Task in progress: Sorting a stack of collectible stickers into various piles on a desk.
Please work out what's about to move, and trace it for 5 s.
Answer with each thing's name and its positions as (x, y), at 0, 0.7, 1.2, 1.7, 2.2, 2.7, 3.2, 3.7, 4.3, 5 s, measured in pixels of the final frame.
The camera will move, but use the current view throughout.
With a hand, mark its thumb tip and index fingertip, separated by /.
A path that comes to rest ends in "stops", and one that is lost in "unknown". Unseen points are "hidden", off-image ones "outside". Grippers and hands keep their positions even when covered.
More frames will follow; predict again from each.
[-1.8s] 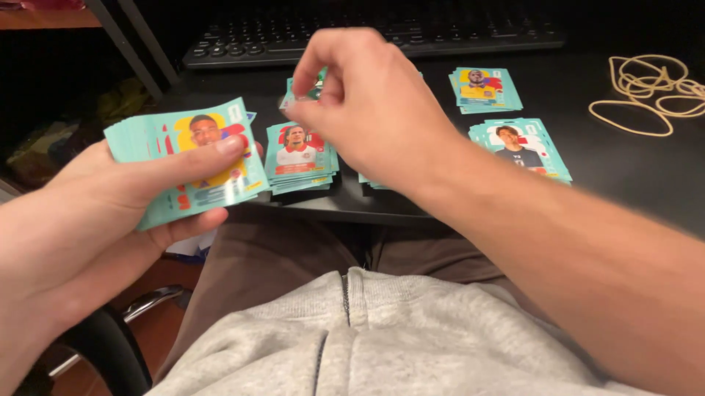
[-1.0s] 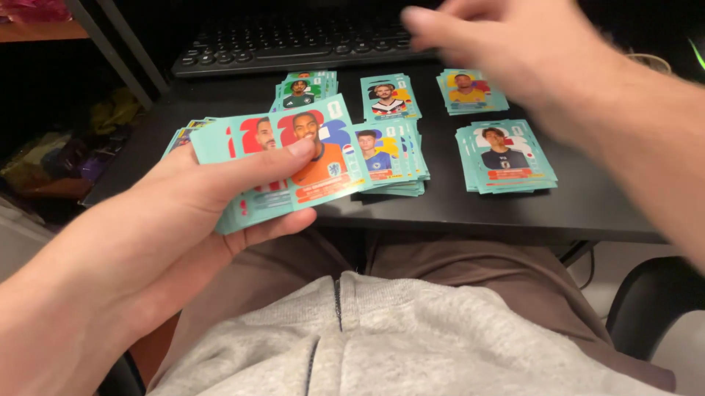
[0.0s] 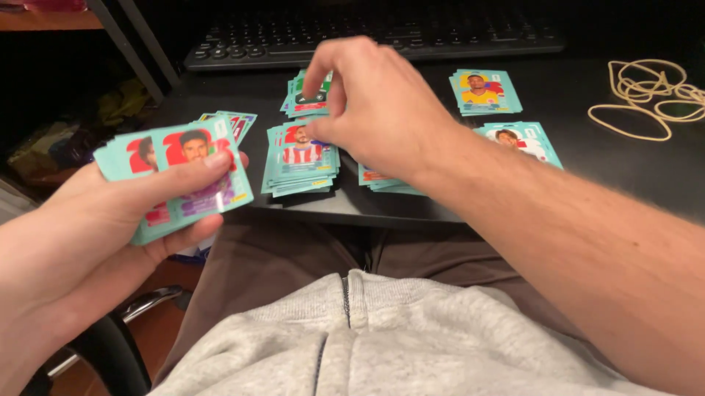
stack of teal football stickers: (171, 181) (187, 170) (274, 175) (224, 177) (202, 183) (248, 165) (264, 172) (274, 164) (269, 167) (171, 178)
purple-shirt player sticker: (203, 171) (299, 160) (299, 160) (299, 160) hidden hidden hidden hidden hidden hidden
dark-shirt Japan player sticker: hidden (233, 152) (514, 151) hidden hidden hidden hidden hidden hidden (520, 148)
red-shirt player sticker: (138, 171) (166, 159) (305, 165) (341, 101) (326, 152) hidden hidden hidden hidden hidden
white-shirt player sticker with red background: hidden hidden hidden (257, 171) (277, 145) (303, 138) (331, 130) hidden hidden hidden
white-shirt Uzbekistan player sticker: hidden hidden hidden hidden (225, 174) (331, 119) (406, 148) hidden hidden hidden
white-shirt Uzbekistan player sticker: hidden hidden hidden hidden hidden (270, 155) (299, 165) (409, 148) hidden hidden
blue-shirt Bosnia player sticker: hidden hidden hidden hidden hidden hidden hidden (303, 157) (404, 148) (404, 148)
striped-shirt Paraguay player sticker: hidden hidden hidden hidden hidden hidden hidden hidden (253, 161) (209, 165)
left hand: (214, 165)/(230, 167) (240, 156)/(256, 144) (308, 165)/(331, 166) (263, 162)/(290, 158) (238, 162)/(259, 163) (274, 144)/(307, 146) (294, 156)/(320, 148) (307, 148)/(319, 140) (313, 156)/(323, 149) (201, 149)/(223, 163)
right hand: (319, 132)/(315, 103) (230, 128)/(267, 148) (516, 143)/(533, 120) (356, 89)/(356, 65) (283, 124)/(298, 130) (331, 104)/(345, 112) (375, 100)/(375, 103) (407, 116)/(411, 94) (348, 96)/(363, 129) (310, 141)/(306, 94)

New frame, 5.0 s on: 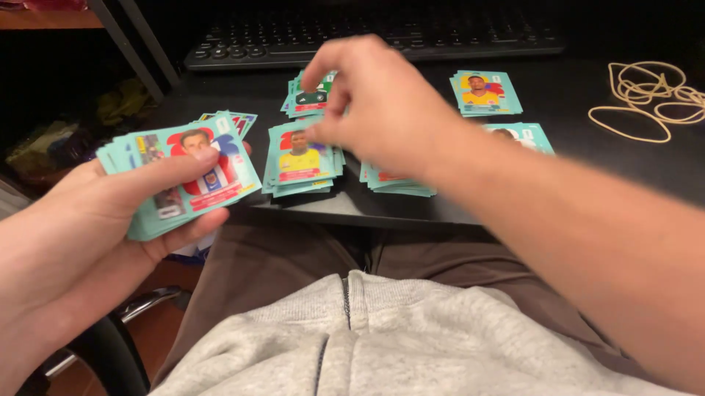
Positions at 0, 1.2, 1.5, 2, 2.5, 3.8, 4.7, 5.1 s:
stack of teal football stickers: (171, 178) (126, 144) (162, 118) (161, 71) (231, 35) (134, 114) (220, 220) (255, 223)
striped-shirt Paraguay player sticker: (209, 165) (307, 147) (307, 147) (307, 147) (307, 147) hidden hidden hidden
red team photo sticker: hidden (243, 130) (243, 140) (254, 138) (269, 135) hidden hidden hidden
blue team photo sticker: hidden (131, 139) (168, 118) (165, 71) hidden (225, 145) (216, 139) (207, 132)
red-shirt Czech player sticker: hidden hidden hidden hidden hidden (141, 118) (239, 217) (278, 219)
left hand: (201, 149)/(223, 163) (197, 134)/(195, 122) (218, 144)/(188, 121) (210, 71)/(217, 65) (259, 14)/(266, 13) (196, 144)/(169, 122) (198, 183)/(278, 201) (236, 206)/(325, 214)
right hand: (311, 142)/(307, 95) (275, 96)/(282, 129) (292, 91)/(295, 122) (198, 213)/(209, 238) (211, 260)/(214, 285) (248, 147)/(257, 170) (274, 161)/(298, 117) (271, 146)/(301, 103)

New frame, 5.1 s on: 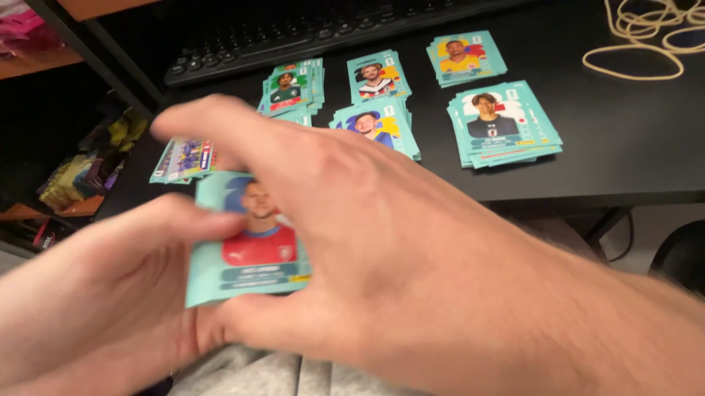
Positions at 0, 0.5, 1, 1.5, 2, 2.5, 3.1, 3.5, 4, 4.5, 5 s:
stack of teal football stickers: (248, 240) (241, 212) (223, 217) (219, 222) (201, 211) (277, 184) (288, 183) (251, 198) (205, 212) (158, 214) (206, 197)
red-shirt Czech player sticker: (256, 236) (267, 209) (317, 193) (312, 220) (375, 158) (377, 168) (377, 168) (377, 168) hidden hidden hidden
light-blue-shirt Uruguay player sticker: hidden hidden hidden hidden (248, 192) (495, 135) hidden hidden hidden hidden hidden
light-blue-shirt Uruguay player sticker: hidden hidden hidden hidden hidden (313, 174) (490, 139) (489, 157) hidden hidden hidden
blue-shirt player sticker: hidden hidden hidden hidden hidden hidden (325, 171) (365, 96) (376, 133) (386, 166) hidden
white-shirt player sticker with red background: hidden hidden hidden hidden hidden hidden hidden (274, 187) (264, 183) (282, 172) hidden
white-shirt Uzbekistan player sticker: hidden hidden hidden hidden hidden hidden hidden hidden (198, 198) (176, 202) (265, 176)
left hand: (225, 226)/(314, 221) (297, 198)/(330, 178) (302, 192)/(335, 182) (283, 178)/(325, 169) (265, 173)/(314, 164) (314, 166)/(310, 173) (315, 160)/(345, 165) (279, 177)/(312, 172) (258, 195)/(288, 178) (185, 185)/(232, 178) (237, 171)/(278, 172)
right hand: (252, 161)/(281, 111) (296, 164)/(324, 180) (343, 155)/(372, 179) (359, 163)/(382, 180) (392, 113)/(405, 126) (494, 127)/(506, 82) (505, 119)/(499, 92) (364, 98)/(376, 82) (263, 149)/(293, 147) (260, 90)/(283, 91) (277, 174)/(277, 123)

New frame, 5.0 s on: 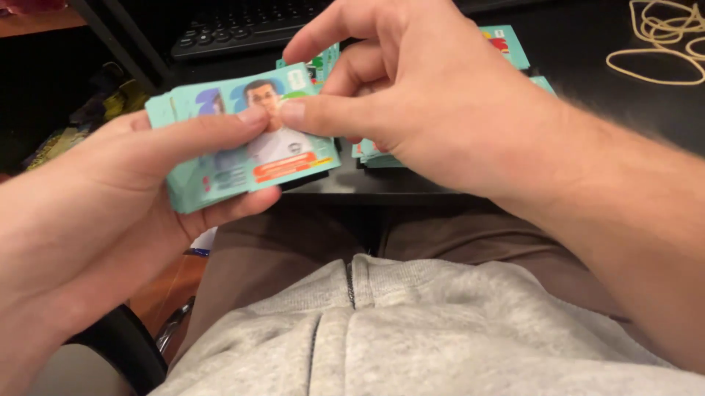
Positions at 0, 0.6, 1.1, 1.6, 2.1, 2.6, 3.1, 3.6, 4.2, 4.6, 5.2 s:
stack of teal football stickers: (215, 143) (212, 148) (217, 145) (228, 147) (226, 142) (276, 152) (241, 163) (181, 142) (196, 146) (184, 138) (101, 88)
white-shirt Uzbekistan player sticker: (278, 123) (304, 120) (319, 124) (329, 124) (401, 108) (393, 121) (393, 121) (393, 121) hidden hidden hidden
red-shirt South Korea player sticker: hidden hidden hidden hidden (278, 129) (477, 69) hidden hidden hidden hidden (521, 101)
striped-shirt Paraguay player sticker: hidden hidden hidden hidden hidden (321, 140) (359, 107) (286, 127) stops
red team photo sticker: hidden hidden hidden hidden hidden hidden (279, 152) (249, 108) (300, 120) (303, 104) (189, 119)
red-shirt Czech player sticker: hidden hidden hidden hidden hidden hidden hidden hidden (210, 137) (193, 133) (109, 91)
left hand: (249, 117)/(287, 126) (249, 127)/(280, 128) (254, 131)/(281, 129) (263, 124)/(298, 131) (256, 125)/(279, 134) (311, 130)/(343, 139) (285, 141)/(322, 150) (200, 108)/(247, 122) (226, 114)/(253, 118) (232, 110)/(246, 125) (167, 122)/(127, 105)
right hand: (292, 119)/(293, 72) (300, 117)/(297, 67) (312, 113)/(312, 77) (326, 112)/(321, 77) (397, 99)/(397, 72) (508, 46)/(498, 44) (376, 89)/(396, 101) (285, 41)/(310, 79) (293, 115)/(282, 58) (300, 102)/(303, 61) (288, 85)/(290, 78)

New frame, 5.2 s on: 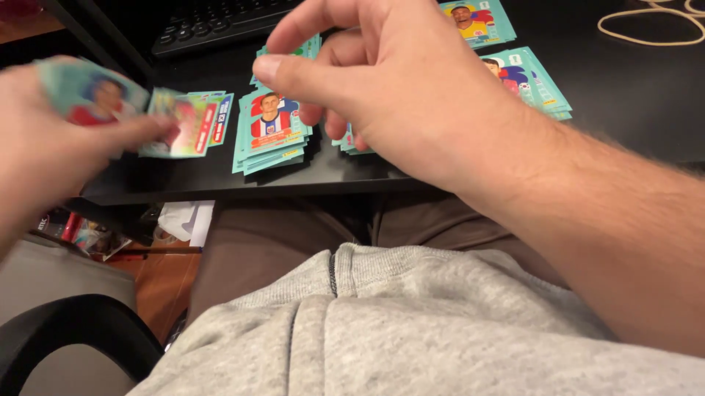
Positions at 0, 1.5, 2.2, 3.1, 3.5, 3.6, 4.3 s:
stack of teal football stickers: (90, 97) (180, 129) (176, 130) (95, 156) (200, 155) (220, 162) (264, 164)
red team photo sticker: (182, 123) hidden hidden hidden hidden hidden (206, 117)
red-shirt Czech player sticker: (99, 99) (291, 101) (312, 94) (382, 108) stops
striped-shirt Paraguay player sticker: hidden hidden (256, 91) (271, 63) hidden hidden hidden
maroon-shirt Qatar player sticker: hidden hidden (227, 82) (167, 118) (273, 111) (332, 94) (508, 82)
yellow-shirt Sweden player sticker: hidden (205, 121) (197, 125) (109, 143) (218, 140) (259, 147) (315, 147)
yellow team photo sticker: hidden (156, 118) (147, 125) (55, 140) (165, 132) (201, 165) (250, 173)
left hand: (160, 127)/(118, 112) (226, 109)/(253, 105) (238, 115)/(249, 112) (154, 129)/(182, 131) (240, 135)/(278, 133) (242, 142)/(287, 151) (288, 143)/(320, 149)
right hand: (271, 79)/(273, 72) (320, 86)/(315, 55) (328, 84)/(326, 35) (283, 60)/(296, 42) (288, 103)/(307, 120) (340, 93)/(349, 102) (452, 35)/(458, 47)

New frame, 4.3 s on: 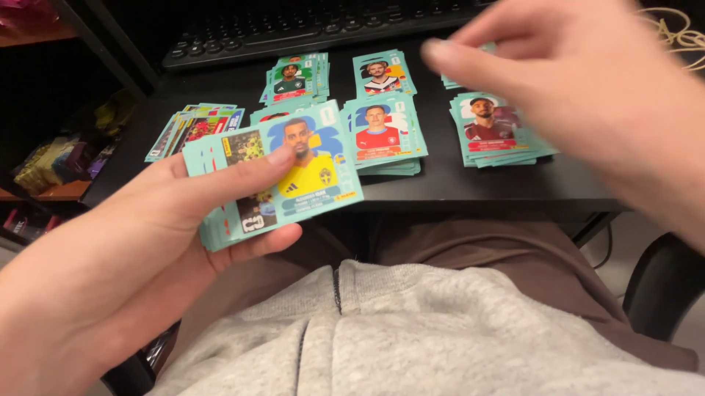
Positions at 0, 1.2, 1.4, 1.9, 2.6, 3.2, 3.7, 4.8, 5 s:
stack of teal football stickers: (259, 176) (206, 170) (193, 164) (66, 88) (160, 133) (190, 145) (169, 148) (175, 87) (205, 114)
yellow-shirt Sweden player sticker: (310, 162) (369, 140) (379, 136) stops
yellow team photo sticker: (245, 185) (284, 146) (296, 112) (169, 99) hidden hidden hidden hidden hidden
white-shirt Iraq player sticker: hidden (219, 168) (199, 160) (70, 85) (186, 128) (266, 129) (279, 112) (283, 131) (283, 131)
white-shirt USA player sticker: hidden hidden hidden hidden hidden hidden (177, 148) (178, 89) (225, 114)
left hand: (284, 158)/(314, 163) (243, 139)/(279, 151) (223, 129)/(259, 140) (145, 99)/(124, 77) (194, 114)/(220, 122) (228, 112)/(270, 121) (237, 119)/(261, 131) (245, 124)/(221, 105) (226, 99)/(262, 104)
right hand: (445, 64)/(450, 74) (289, 130)/(310, 143) (309, 95)/(328, 127) (261, 117)/(281, 157) (260, 116)/(271, 128) (269, 115)/(299, 130) (284, 98)/(305, 141) (239, 182)/(276, 226) (290, 98)/(301, 124)

